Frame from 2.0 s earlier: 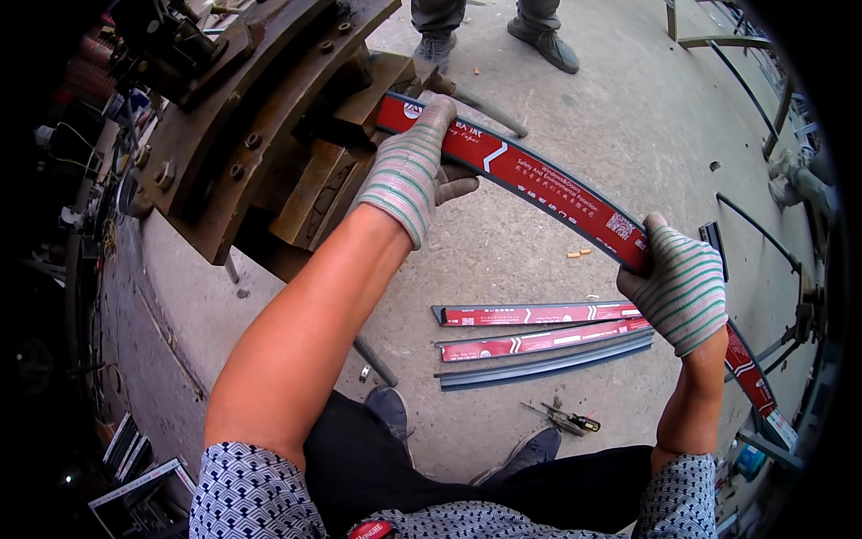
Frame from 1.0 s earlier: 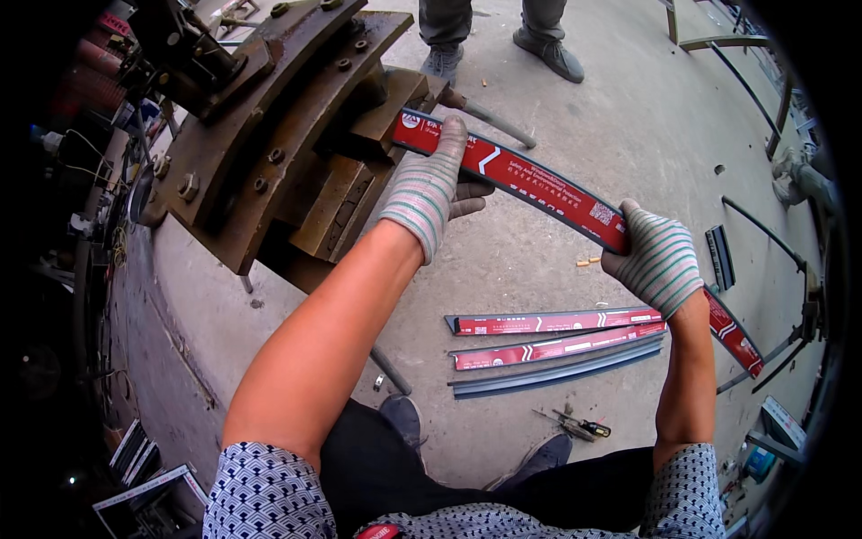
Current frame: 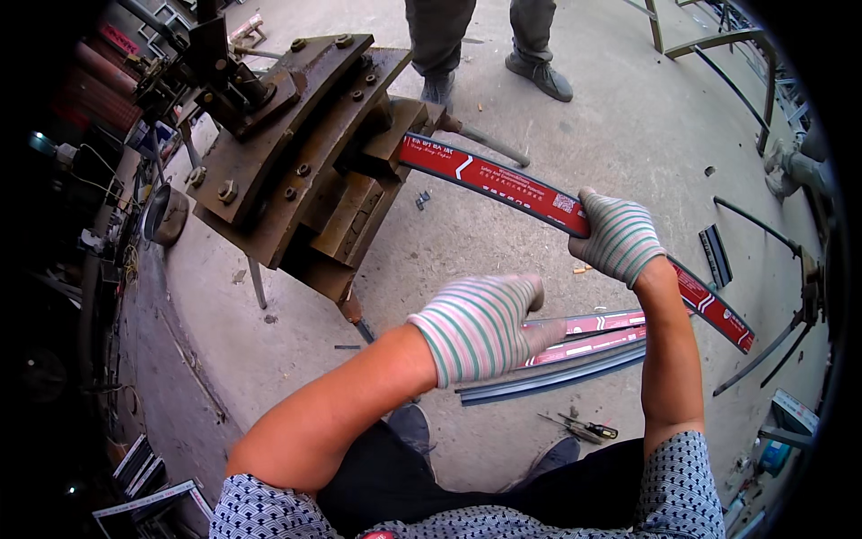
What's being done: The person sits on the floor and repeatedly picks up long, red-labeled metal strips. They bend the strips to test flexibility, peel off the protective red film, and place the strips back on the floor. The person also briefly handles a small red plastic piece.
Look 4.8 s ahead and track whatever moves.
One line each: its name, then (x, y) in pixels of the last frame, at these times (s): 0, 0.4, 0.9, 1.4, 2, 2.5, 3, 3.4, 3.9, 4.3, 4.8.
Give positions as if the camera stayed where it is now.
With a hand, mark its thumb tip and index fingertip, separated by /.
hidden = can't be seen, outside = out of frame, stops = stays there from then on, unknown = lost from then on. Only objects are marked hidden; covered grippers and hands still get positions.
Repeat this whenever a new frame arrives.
curved metal strip with red label film: (575, 216) (570, 211) (571, 207) (569, 209) (568, 209) (568, 208) (568, 207) (582, 204) (653, 212) (658, 236) (642, 251)
left hand: (563, 330)/(522, 311) (556, 457)/(532, 428) (530, 442)/(509, 415) (531, 437)/(511, 411) (531, 429)/(508, 403) (523, 417)/(503, 390) (522, 410)/(503, 385) (519, 412)/(497, 388) (515, 395)/(488, 370) (556, 258)/(521, 236) (533, 214)/(525, 228)
right hand: (585, 235)/(591, 217) (579, 234)/(586, 212) (578, 231)/(587, 212) (578, 232)/(586, 212) (576, 231)/(586, 212) (579, 235)/(585, 211) (580, 235)/(585, 211) (589, 230)/(593, 208) (662, 237)/(665, 208) (663, 266)/(663, 245) (646, 274)/(645, 252)

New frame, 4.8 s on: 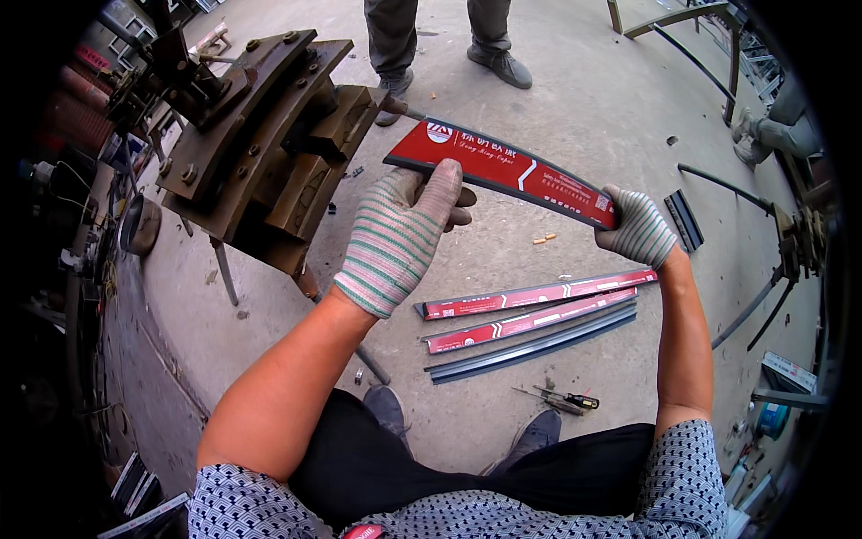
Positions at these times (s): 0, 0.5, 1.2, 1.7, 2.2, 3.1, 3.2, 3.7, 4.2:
curved metal strip with red label film: (595, 206) (581, 209) (578, 214) (561, 260) (546, 238) stops
left hand: (458, 161)/(460, 182) (478, 182)/(480, 210) (478, 230)/(460, 253) (463, 236)/(443, 242) (457, 268)/(445, 272) (473, 305)/(456, 296) (472, 307)/(450, 300) (522, 342)/(489, 337) (499, 400)/(474, 383)
right hand: (603, 230)/(600, 210) (594, 234)/(585, 208) (593, 238)/(587, 208) (577, 274)/(568, 256) (507, 306)/(502, 299) (529, 315)/(526, 309) (512, 311)/(507, 302) (316, 254)/(306, 221) (360, 323)/(360, 318)

